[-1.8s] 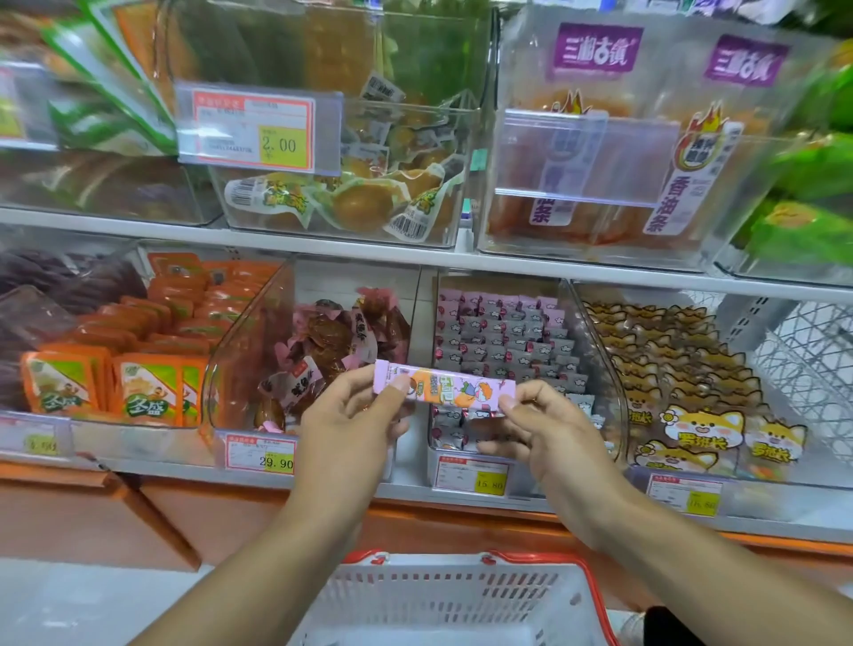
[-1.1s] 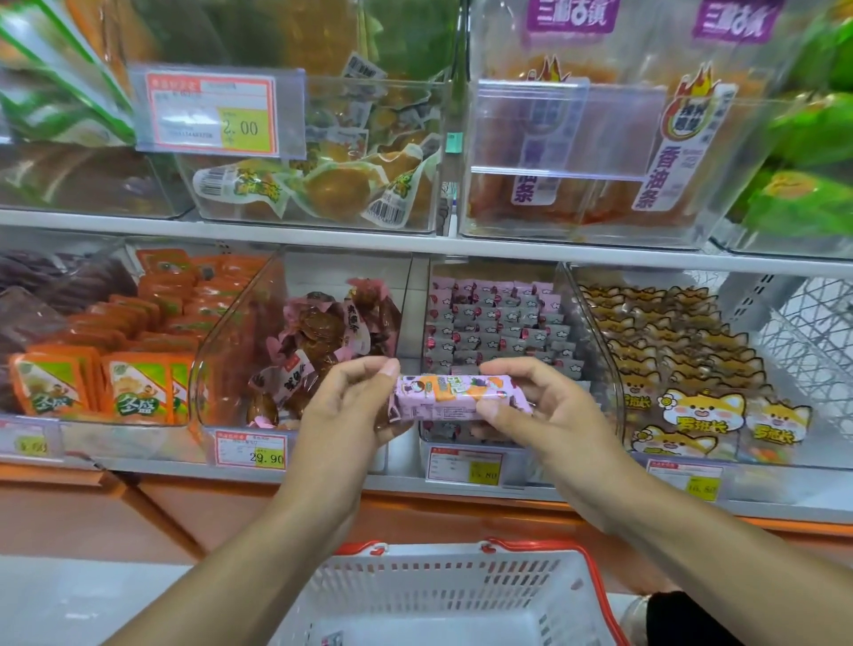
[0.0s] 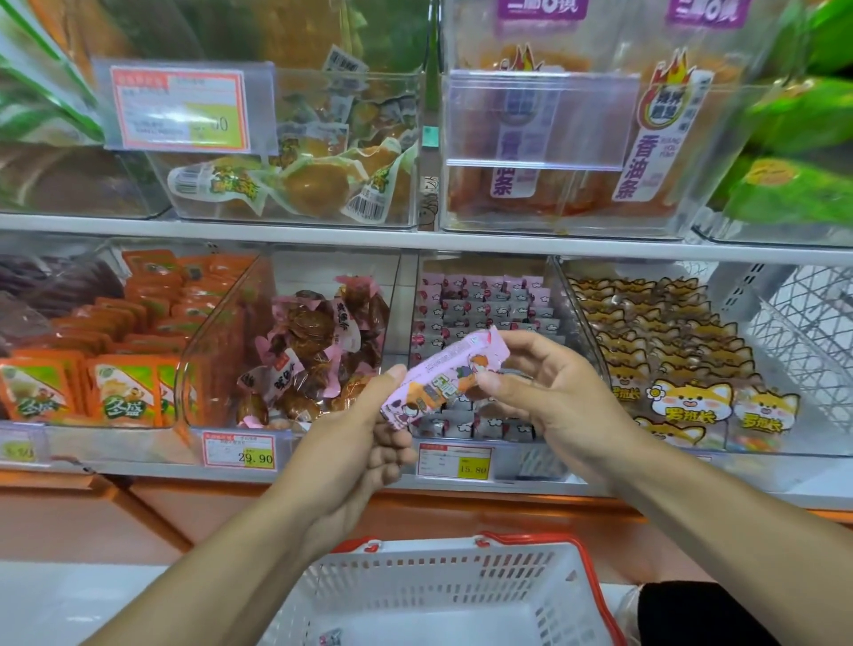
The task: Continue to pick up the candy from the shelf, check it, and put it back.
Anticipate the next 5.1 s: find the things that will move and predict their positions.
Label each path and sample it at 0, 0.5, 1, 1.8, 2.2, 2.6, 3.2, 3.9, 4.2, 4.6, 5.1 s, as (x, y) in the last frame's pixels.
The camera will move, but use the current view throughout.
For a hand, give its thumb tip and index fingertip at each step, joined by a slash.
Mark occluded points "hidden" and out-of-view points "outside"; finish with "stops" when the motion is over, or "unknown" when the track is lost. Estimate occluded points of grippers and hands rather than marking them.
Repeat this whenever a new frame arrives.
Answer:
pink wrapped candy bar: (444, 377) (482, 275) (464, 272) hidden hidden hidden hidden hidden hidden hidden hidden
pink wrapped candy bar: hidden hidden hidden hidden (452, 304) (426, 371) (436, 372) (458, 386) (451, 399) (457, 376) (499, 292)
left hand: (406, 367)/(413, 404) (477, 458)/(480, 411) (488, 493)/(490, 407) (484, 495)/(493, 414) (405, 378)/(381, 348) (353, 383)/(363, 393) (352, 374)/(378, 397) (441, 413)/(424, 380) (403, 373)/(432, 400) (416, 386)/(431, 391) (447, 420)/(448, 407)
right hand: (483, 382)/(479, 342) (494, 289)/(501, 269) (475, 277)/(471, 267) (445, 281)/(435, 286) (496, 294)/(492, 284) (484, 366)/(485, 379) (506, 375)/(507, 387) (477, 399)/(479, 356) (471, 426)/(470, 370) (495, 355)/(474, 364) (500, 303)/(522, 279)

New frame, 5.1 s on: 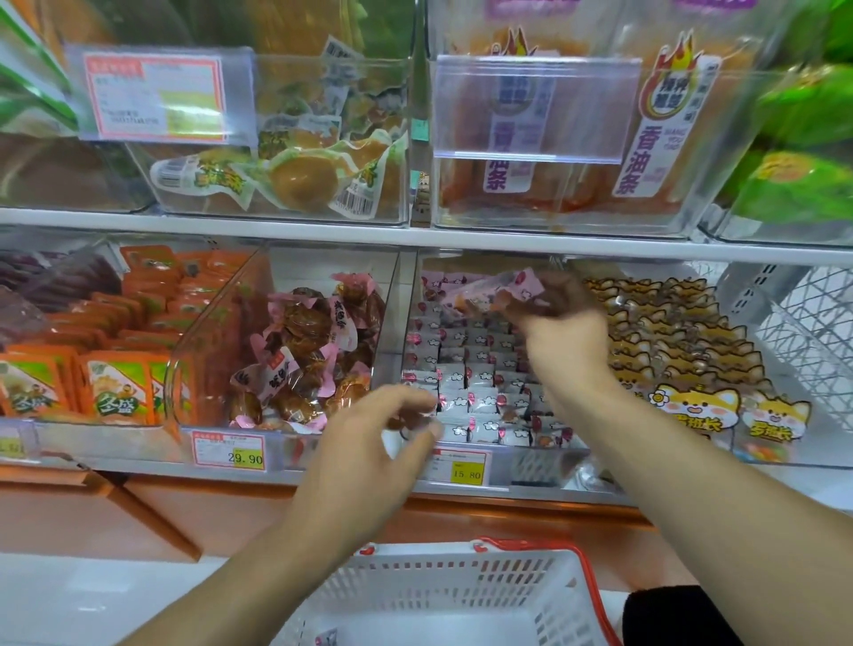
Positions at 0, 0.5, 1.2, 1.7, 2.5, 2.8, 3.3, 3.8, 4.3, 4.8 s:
pink wrapped candy bar: (496, 292) (437, 286) hidden hidden hidden hidden hidden hidden hidden hidden
pink wrapped candy bar: hidden hidden hidden (445, 275) (427, 363) (429, 356) (425, 375) (425, 374) (433, 356) (461, 262)
left hand: (439, 424)/(440, 410) (482, 457)/(485, 411) (481, 439)/(480, 402) (421, 361)/(404, 338) (348, 355)/(363, 358) (350, 350)/(365, 362) (370, 366)/(374, 354) (377, 371)/(383, 367) (375, 354)/(395, 414) (480, 426)/(482, 384)
right hand: (498, 303)/(520, 279) (448, 295)/(434, 280) (447, 284)/(434, 286) (489, 266)/(484, 260) (492, 368)/(490, 372) (500, 358)/(498, 362) (445, 392)/(456, 353) (445, 376)/(448, 354) (460, 356)/(459, 328) (468, 266)/(475, 261)

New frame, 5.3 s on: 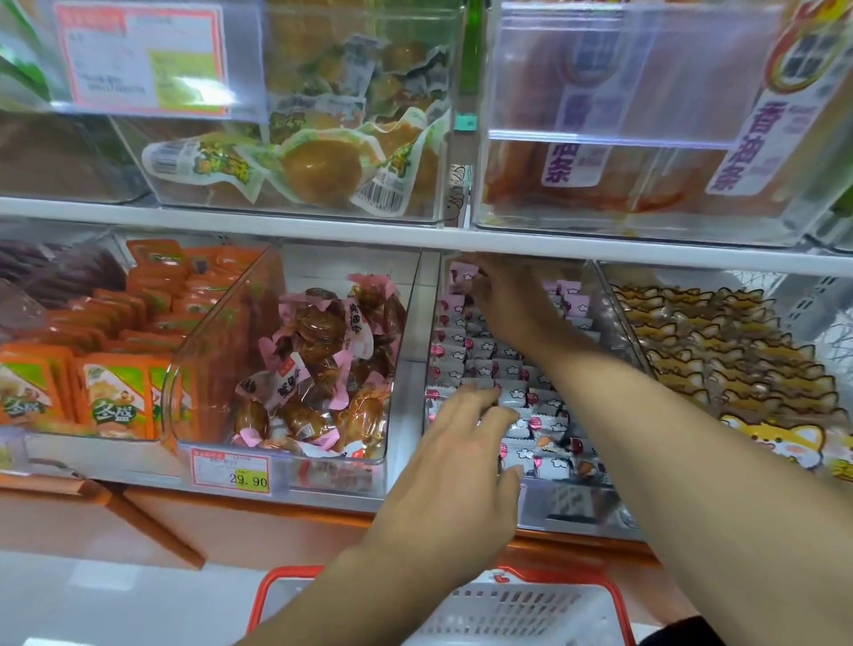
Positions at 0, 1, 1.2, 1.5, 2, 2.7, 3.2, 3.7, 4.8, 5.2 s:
pink wrapped candy bar: hidden (487, 269) (494, 304) (451, 368) (467, 376) (458, 401) (464, 395) (472, 357) hidden hidden
left hand: (527, 455)/(525, 395) (494, 436)/(502, 405) (422, 371)/(413, 354) (377, 367)/(393, 368) (382, 376)/(382, 392) (406, 378)/(402, 390) (429, 406)/(427, 383) (433, 387)/(427, 381) (523, 508)/(523, 403) (526, 516)/(531, 407)
right hand: (477, 284)/(460, 259) (524, 254)/(531, 236) (535, 302)/(528, 291) (525, 361)/(503, 358) (548, 374)/(533, 373) (496, 458)/(488, 374) (524, 367)/(490, 375) (514, 353)/(517, 333) (519, 293)/(502, 277) (514, 290)/(503, 291)

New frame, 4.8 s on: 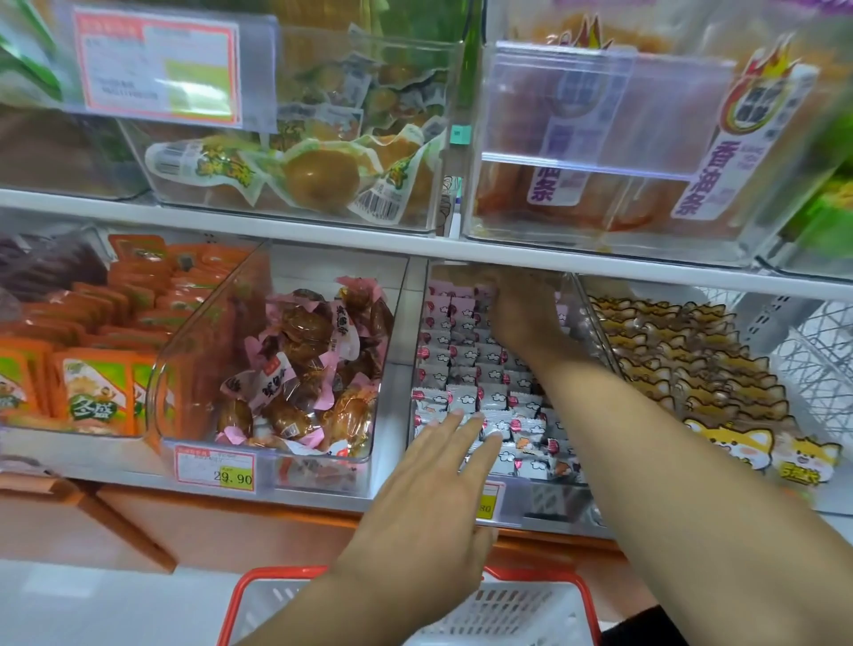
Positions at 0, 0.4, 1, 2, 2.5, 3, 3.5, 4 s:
pink wrapped candy bar: hidden hidden (484, 337) (471, 426) (472, 445) (469, 436) (485, 410) (531, 282)
left hand: (502, 505)/(504, 405) (504, 512)/(511, 408) (436, 399)/(416, 361) (398, 394)/(400, 394) (429, 410)/(451, 430) (423, 402)/(441, 450) (437, 418)/(450, 422) (511, 467)/(509, 399)
right hand: (502, 301)/(486, 284) (497, 297)/(486, 299) (540, 330)/(529, 325) (505, 458)/(504, 400) (500, 467)/(497, 409) (504, 464)/(500, 399) (524, 393)/(507, 383) (540, 297)/(542, 288)

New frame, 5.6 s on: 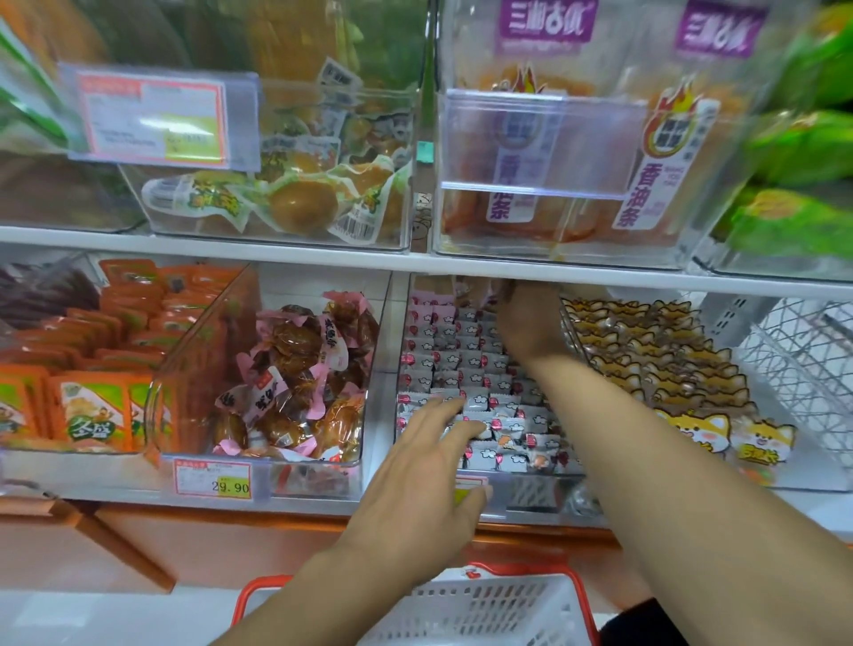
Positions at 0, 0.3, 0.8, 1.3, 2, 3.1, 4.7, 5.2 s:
pink wrapped candy bar: (480, 290) (476, 297) (478, 290) (450, 399) (457, 396) (442, 412) hidden hidden
left hand: (495, 477)/(490, 416) (492, 486)/(487, 415) (483, 441)/(480, 394) (400, 408)/(407, 393) (383, 395)/(380, 414) (399, 396)/(413, 400) (502, 497)/(507, 403) (495, 489)/(501, 401)
right hand: (517, 292)/(510, 279) (489, 319)/(482, 298) (506, 274)/(507, 269) (493, 403)/(492, 378) (524, 376)/(510, 379) (465, 408)/(468, 376) (505, 334)/(489, 312) unknown

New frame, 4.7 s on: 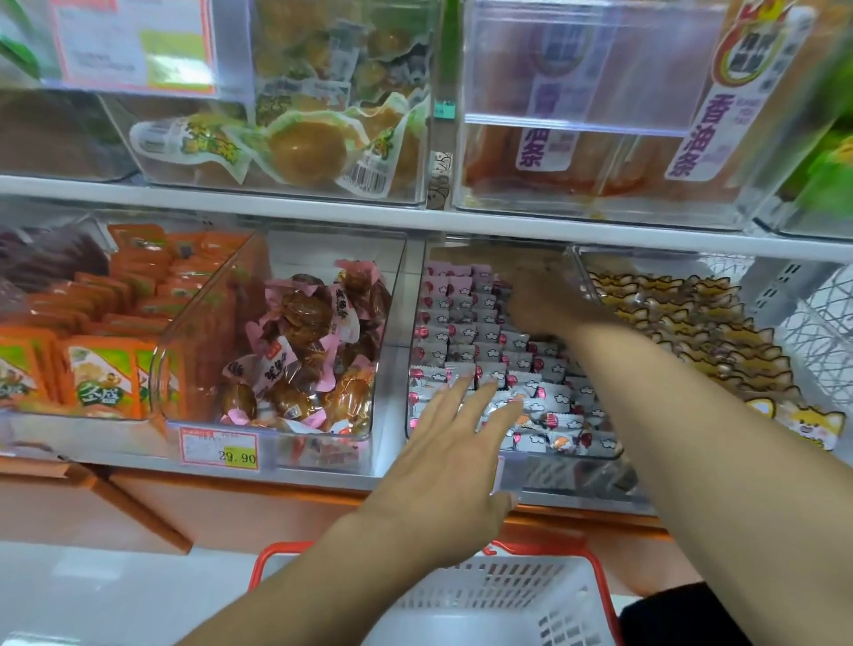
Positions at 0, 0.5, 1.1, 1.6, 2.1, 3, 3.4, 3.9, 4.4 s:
pink wrapped candy bar: hidden hidden hidden (514, 260) (526, 272) (460, 387) (468, 400) (457, 383) (465, 390)
left hand: (518, 478)/(527, 380) (511, 469)/(520, 377) (517, 471)/(520, 378) (518, 473)/(521, 379) (467, 372)/(433, 310) (420, 423)/(404, 362) (404, 392)/(428, 399) (411, 405)/(412, 380) (423, 415)/(416, 386)

